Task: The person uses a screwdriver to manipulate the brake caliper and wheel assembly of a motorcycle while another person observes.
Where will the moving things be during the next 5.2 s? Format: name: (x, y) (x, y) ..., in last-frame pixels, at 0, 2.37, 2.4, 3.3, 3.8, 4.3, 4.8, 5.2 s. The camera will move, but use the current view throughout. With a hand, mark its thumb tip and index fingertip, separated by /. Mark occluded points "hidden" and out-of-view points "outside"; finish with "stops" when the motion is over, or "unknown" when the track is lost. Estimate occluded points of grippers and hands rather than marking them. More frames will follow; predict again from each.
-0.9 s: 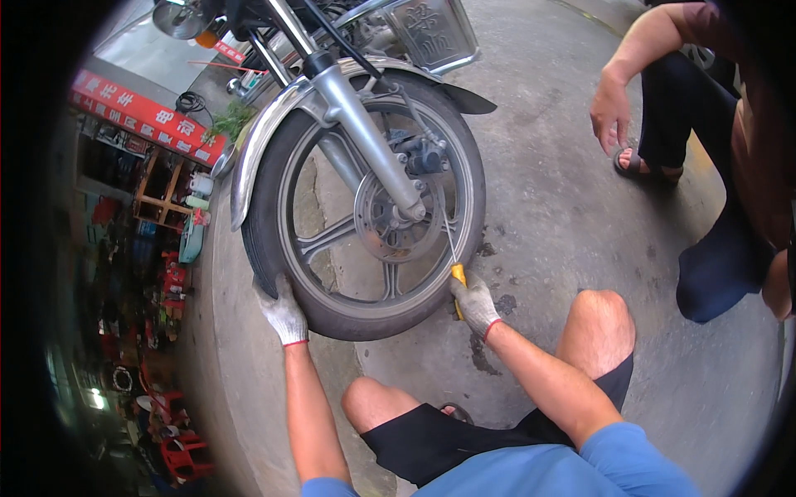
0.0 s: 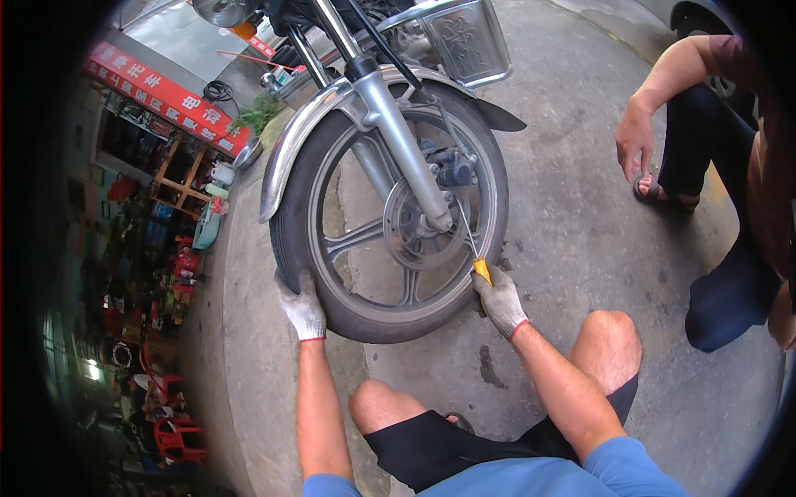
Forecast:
yellow-handled screwdriver: (479, 261) (481, 238) (481, 238) (476, 241) stops
left hand: (305, 270)/(281, 263) (308, 285)/(291, 276) stops
right hand: (475, 274)/(478, 273) (481, 250)/(484, 248) (481, 251)/(484, 248) (476, 252)/(481, 245) (474, 256)/(481, 245) stops

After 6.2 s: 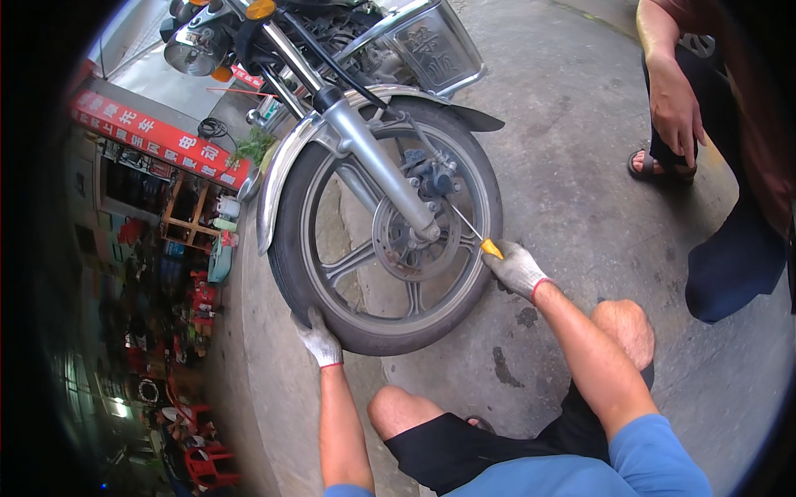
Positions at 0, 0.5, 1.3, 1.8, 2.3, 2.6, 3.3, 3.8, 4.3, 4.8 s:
yellow-handled screwdriver: (484, 241) (497, 246) (490, 304) (485, 295) (483, 301) (482, 302) (493, 258) (476, 284) (455, 293) (438, 312)
right hand: (484, 252)/(493, 256) (504, 281)/(510, 250) (507, 310)/(500, 299) (501, 306)/(498, 296) (504, 311)/(497, 301) (502, 311)/(497, 302) (497, 280)/(504, 269) (487, 304)/(490, 287) (465, 316)/(468, 299) (445, 331)/(448, 309)

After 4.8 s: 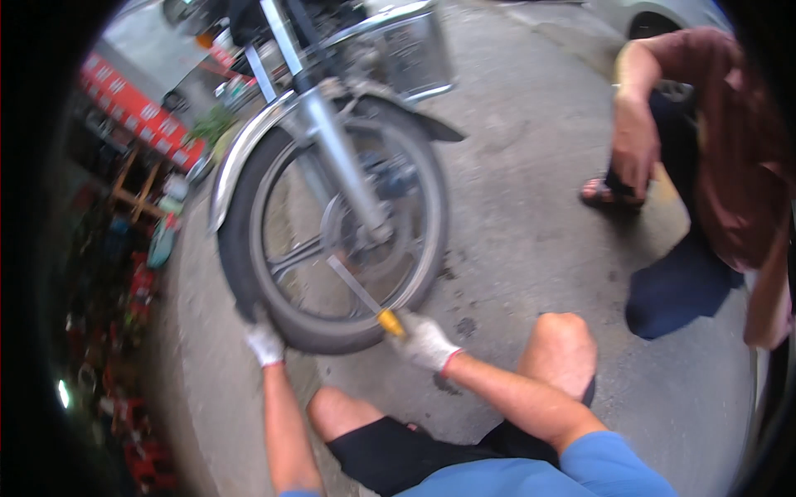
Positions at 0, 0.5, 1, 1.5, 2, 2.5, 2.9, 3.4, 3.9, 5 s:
yellow-handled screwdriver: (383, 314) (380, 318) (382, 330) (383, 328) (413, 316) (425, 280) (413, 286) (414, 291) (413, 287) (412, 324)
right hand: (389, 334)/(393, 312) (389, 336)/(391, 318) (393, 346)/(391, 329) (394, 346)/(393, 330) (413, 337)/(421, 326) (421, 296)/(422, 292) (414, 303)/(412, 298) (410, 300)/(410, 300) (409, 302)/(407, 305) (403, 344)/(405, 346)

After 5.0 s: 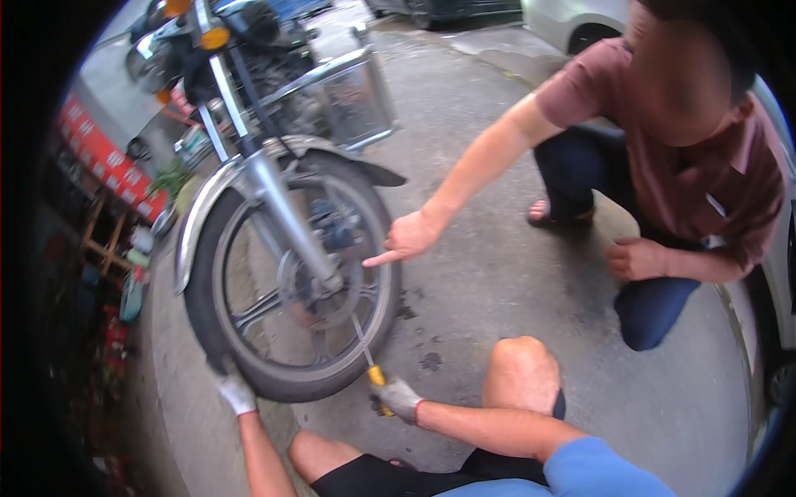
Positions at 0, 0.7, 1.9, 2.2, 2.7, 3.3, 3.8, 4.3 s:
yellow-handled screwdriver: (372, 367) (372, 360) (372, 305) (372, 291) (372, 288) (373, 292) (367, 296) (365, 298)
right hand: (366, 386)/(369, 388) (372, 383)/(374, 379) (374, 320)/(376, 322) (374, 305)/(376, 309) (375, 301)/(376, 302) (374, 307)/(378, 305) (371, 312)/(375, 306) (368, 312)/(373, 305)

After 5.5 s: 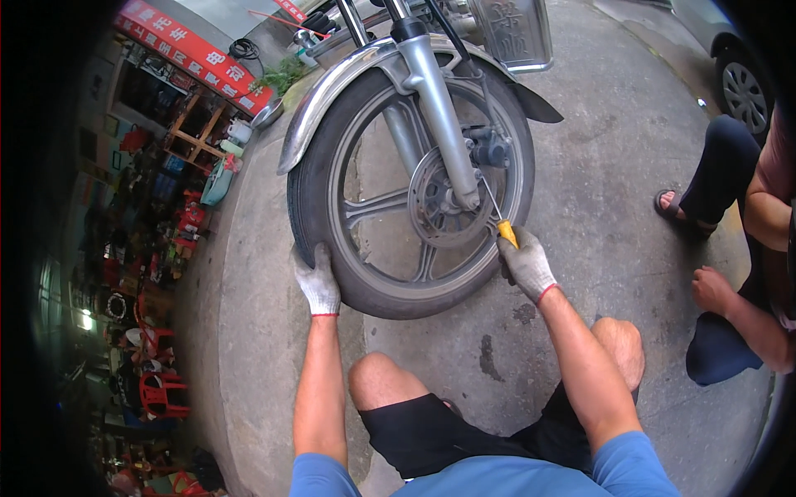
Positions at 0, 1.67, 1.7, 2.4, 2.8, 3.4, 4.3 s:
yellow-handled screwdriver: (502, 221) (501, 227) (502, 226) (507, 222) (497, 227) (493, 242) (506, 221)
right hand: (501, 239)/(506, 232) (498, 243)/(501, 242) (499, 243)/(500, 242) (503, 241)/(503, 239) (490, 243)/(495, 240) (488, 259)/(494, 255) (503, 241)/(500, 240)

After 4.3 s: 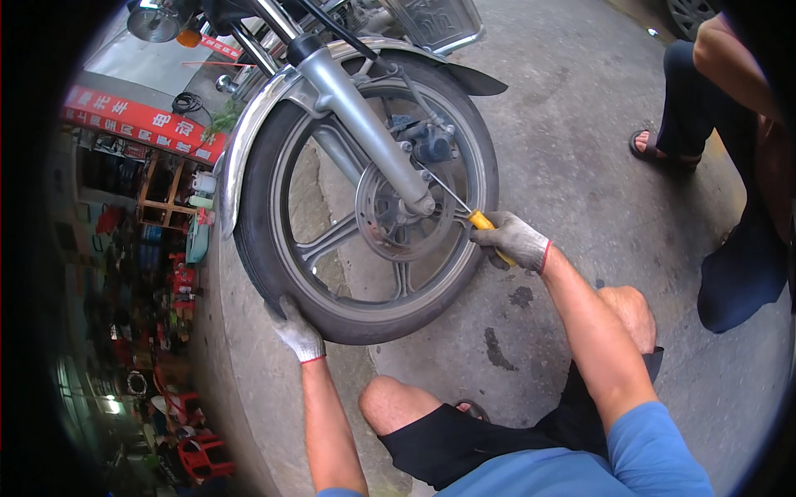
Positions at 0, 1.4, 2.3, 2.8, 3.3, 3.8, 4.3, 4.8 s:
yellow-handled screwdriver: (473, 214) (469, 220) (466, 223) (476, 220) (470, 225) (462, 226) stops
left hand: (282, 296)/(269, 290) (309, 313)/(293, 303) stops
right hand: (475, 236)/(472, 235) (466, 240)/(472, 234) (463, 239)/(471, 230) (473, 241)/(476, 241) (464, 244)/(467, 246) (457, 248)/(463, 236) stops

